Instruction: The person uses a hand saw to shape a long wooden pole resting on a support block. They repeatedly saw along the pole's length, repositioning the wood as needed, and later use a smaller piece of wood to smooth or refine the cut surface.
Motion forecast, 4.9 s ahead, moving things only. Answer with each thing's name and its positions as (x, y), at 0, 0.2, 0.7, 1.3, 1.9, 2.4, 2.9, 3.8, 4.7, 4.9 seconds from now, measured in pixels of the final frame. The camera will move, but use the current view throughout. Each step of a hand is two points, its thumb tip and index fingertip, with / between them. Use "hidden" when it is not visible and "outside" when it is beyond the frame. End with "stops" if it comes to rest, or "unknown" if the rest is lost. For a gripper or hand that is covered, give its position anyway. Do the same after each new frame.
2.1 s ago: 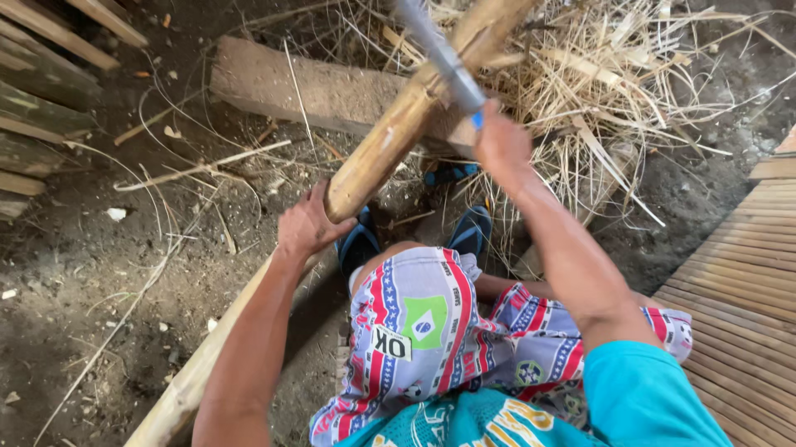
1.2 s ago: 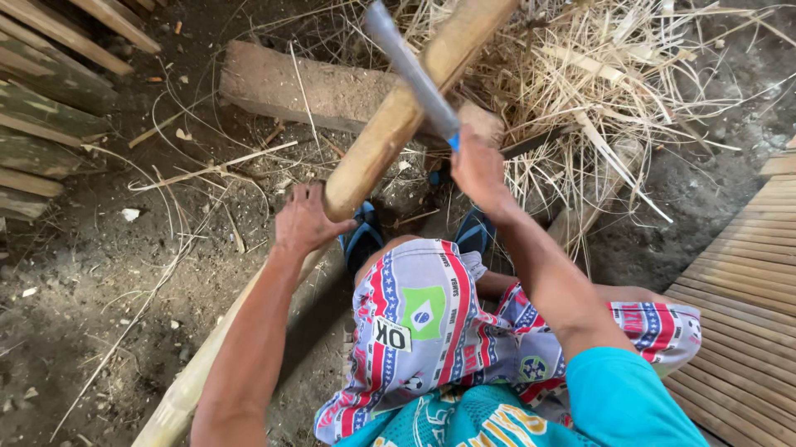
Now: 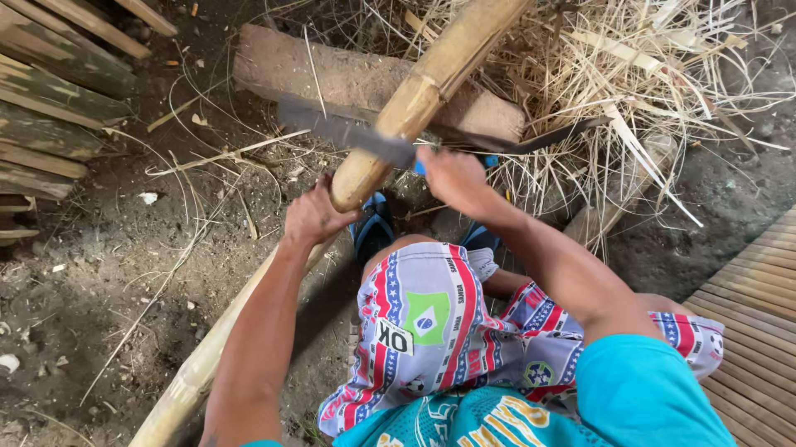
machete with blue handle: (371, 143) (422, 76) (470, 50) (400, 94) (370, 142) (388, 132) (454, 58) (405, 78) (404, 77) (379, 112)
right hand: (436, 167)/(433, 155) (453, 141)/(458, 127) (490, 99)/(495, 84) (455, 144)/(456, 135) (436, 166)/(432, 152) (452, 149)/(446, 136) (500, 117)/(502, 106) (456, 142)/(456, 124) (448, 135)/(450, 123) (444, 149)/(440, 135)

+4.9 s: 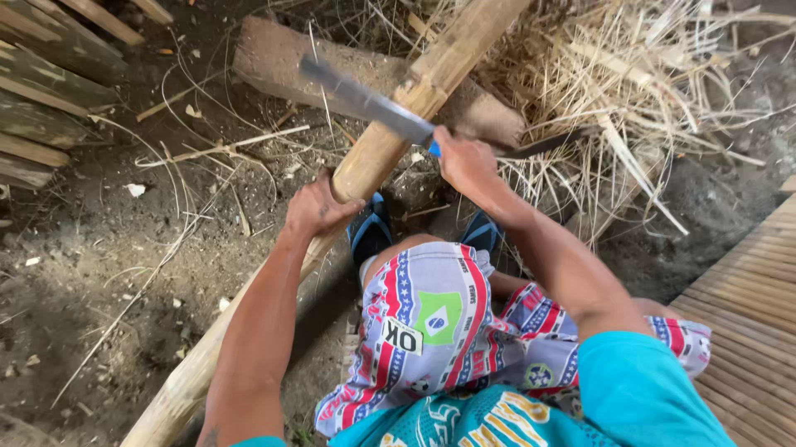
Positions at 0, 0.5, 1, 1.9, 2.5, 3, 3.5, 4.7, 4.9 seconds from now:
machete with blue handle: (386, 112) (390, 103) (420, 73) (415, 86) (424, 78) (383, 137) (380, 124) (368, 156) (414, 85)
left hand: (361, 207)/(324, 178) (361, 208)/(329, 177) (360, 207)/(329, 174) (373, 218)/(342, 175) (370, 218)/(341, 175) (364, 216)/(334, 177) (360, 213)/(335, 174) (361, 224)/(329, 187) (359, 223)/(328, 181)
right hand: (447, 152)/(444, 138) (446, 148)/(447, 139) (472, 126)/(471, 122) (460, 141)/(461, 127) (474, 134)/(472, 122) (446, 151)/(449, 149) (446, 166)/(443, 152) (429, 179)/(423, 168) (459, 141)/(460, 127)

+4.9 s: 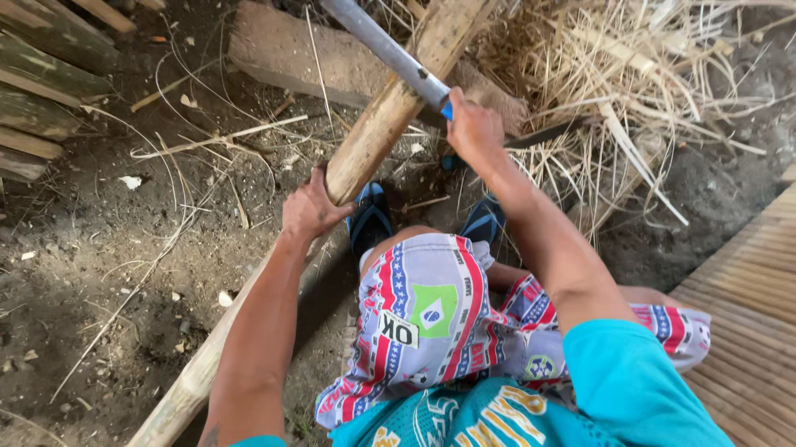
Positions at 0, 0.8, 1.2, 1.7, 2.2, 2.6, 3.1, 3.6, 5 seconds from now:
machete with blue handle: (404, 65) (367, 151) (374, 139) (363, 152) (423, 57) (484, 46) (491, 53) (361, 136) (420, 71)
right hand: (452, 122)/(453, 107) (432, 155)/(427, 146) (447, 143)/(436, 139) (435, 153)/(428, 143) (468, 112)/(466, 103) (496, 109)/(504, 93) (495, 128)/(511, 115) (422, 167)/(420, 151) (460, 129)/(466, 124)

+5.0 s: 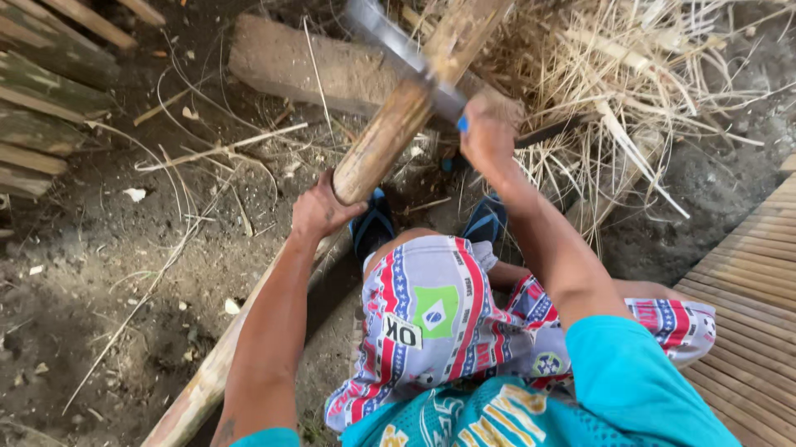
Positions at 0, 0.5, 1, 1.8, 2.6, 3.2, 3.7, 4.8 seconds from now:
machete with blue handle: (420, 72) (489, 42) (376, 134) (432, 60) (481, 48) (388, 121) (389, 122) (425, 77)
left hand: (363, 208)/(330, 174) (360, 203)/(327, 174) (359, 215)/(325, 194) (367, 212)/(332, 181) (366, 210)/(331, 184) (367, 210)/(330, 180) (366, 209)/(327, 170) (365, 208)/(327, 169)
right hand: (462, 128)/(468, 123) (504, 115)/(518, 100) (433, 172)/(433, 155) (475, 125)/(479, 111) (500, 104)/(509, 87) (452, 150)/(450, 140) (445, 164)/(443, 147) (476, 121)/(473, 113)

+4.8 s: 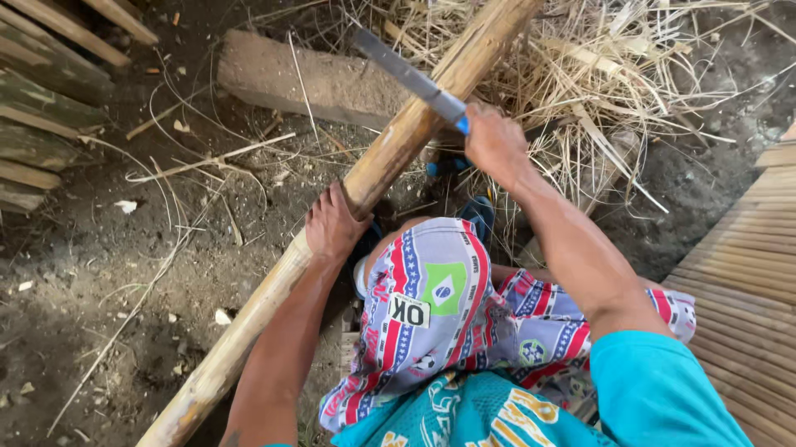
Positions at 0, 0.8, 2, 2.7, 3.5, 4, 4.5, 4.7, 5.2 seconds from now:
long bamboo pole: (357, 196) (357, 141) (368, 177) (370, 193) (366, 196) (365, 188) (362, 193) stops
machete with blue handle: (425, 89) (474, 28) (413, 87) (389, 137) (462, 54) (401, 97) (409, 101) (414, 119) (447, 54)
left hand: (371, 218)/(332, 181) (391, 164)/(357, 105) (378, 218)/(342, 161) (383, 222)/(341, 183) (379, 229)/(339, 187) (377, 221)/(335, 183) (373, 222)/(331, 189) (372, 219)/(335, 184) (376, 218)/(334, 181)
right hand: (476, 129)/(474, 122) (507, 93)/(516, 64) (454, 146)/(460, 126) (440, 169)/(441, 155) (498, 96)/(500, 90) (459, 137)/(459, 131) (458, 143)/(459, 138) (458, 132)/(459, 124) (481, 112)/(487, 96)

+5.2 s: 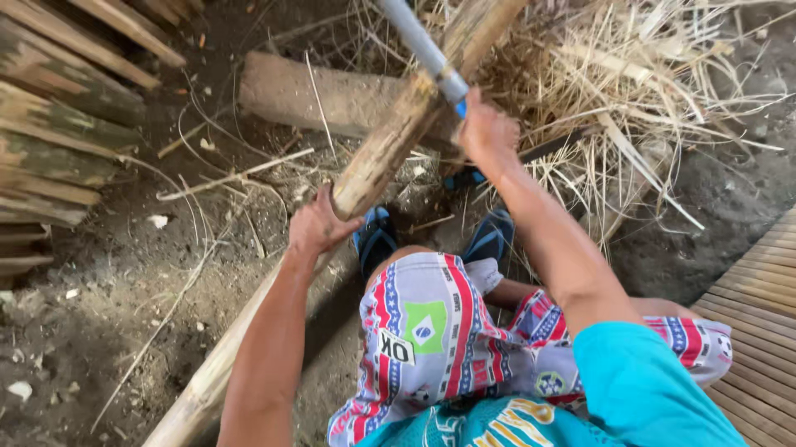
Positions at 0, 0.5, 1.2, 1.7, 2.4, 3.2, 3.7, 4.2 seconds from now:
long bamboo pole: (351, 199) (348, 190) (343, 182) (337, 190) (355, 191) (358, 201) (352, 193) (353, 189)
machete with blue handle: (433, 60) (396, 87) (456, 54) (485, 48) (444, 59) (484, 43) (418, 66) (480, 35)
left hand: (362, 221)/(324, 183) (360, 210)/(325, 177) (352, 214)/(319, 178) (342, 229)/(313, 185) (364, 223)/(330, 188) stops
right hand: (467, 117)/(473, 100) (446, 141)/(448, 128) (493, 115)/(496, 103) (517, 113)/(525, 103) (466, 129)/(484, 118) (503, 94)/(510, 80) (460, 135)/(463, 120) (506, 91)/(511, 77)

